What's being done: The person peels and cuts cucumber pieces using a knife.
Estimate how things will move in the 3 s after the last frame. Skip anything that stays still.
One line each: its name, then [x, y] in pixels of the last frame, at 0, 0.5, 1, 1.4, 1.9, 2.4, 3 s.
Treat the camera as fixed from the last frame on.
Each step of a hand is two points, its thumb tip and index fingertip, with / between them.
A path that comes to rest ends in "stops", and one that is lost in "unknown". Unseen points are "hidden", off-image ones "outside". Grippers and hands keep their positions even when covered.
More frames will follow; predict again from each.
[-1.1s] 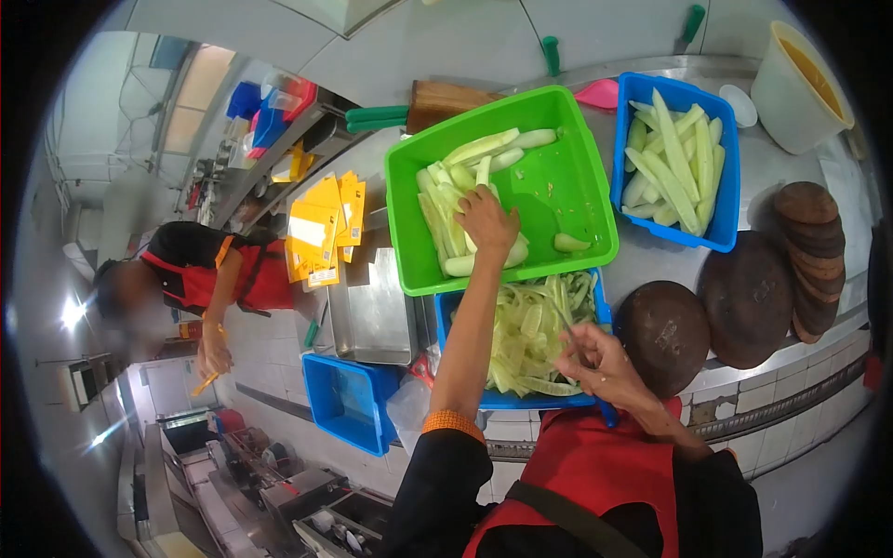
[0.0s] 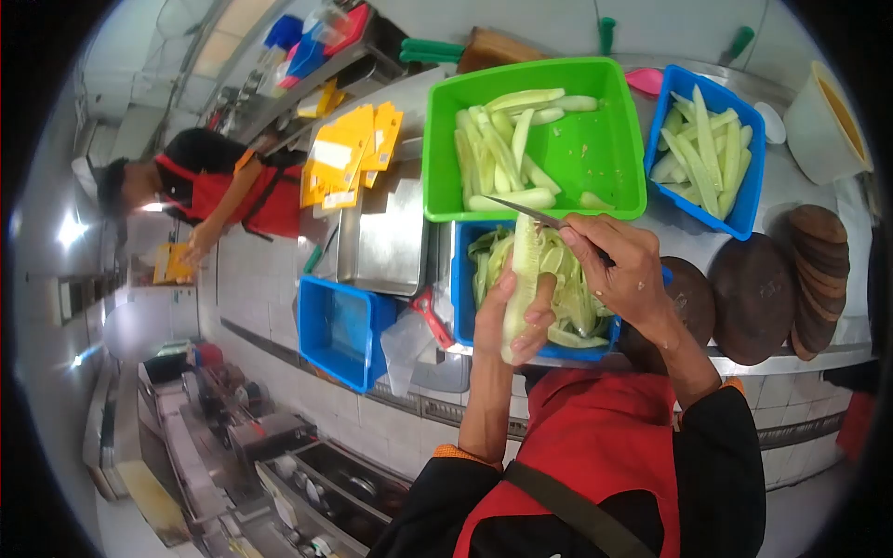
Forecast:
knife with blue handle: [561, 225] [529, 288] [527, 316] [530, 310] [536, 299] [538, 339] [546, 336]
peeled cucumber piece: [522, 286] [503, 339] [504, 364] [511, 364] [519, 361] [514, 339] [513, 328]
left hand: [500, 270]/[527, 227] [482, 318]/[513, 270] [480, 343]/[514, 289] [502, 349]/[508, 313] [539, 380]/[516, 318] [539, 361]/[516, 313] [530, 357]/[500, 308]
right hand: [570, 234]/[571, 220] [534, 295]/[537, 281] [529, 330]/[525, 317] [531, 313]/[524, 294] [541, 309]/[536, 295] [538, 344]/[540, 334] [538, 336]/[538, 326]

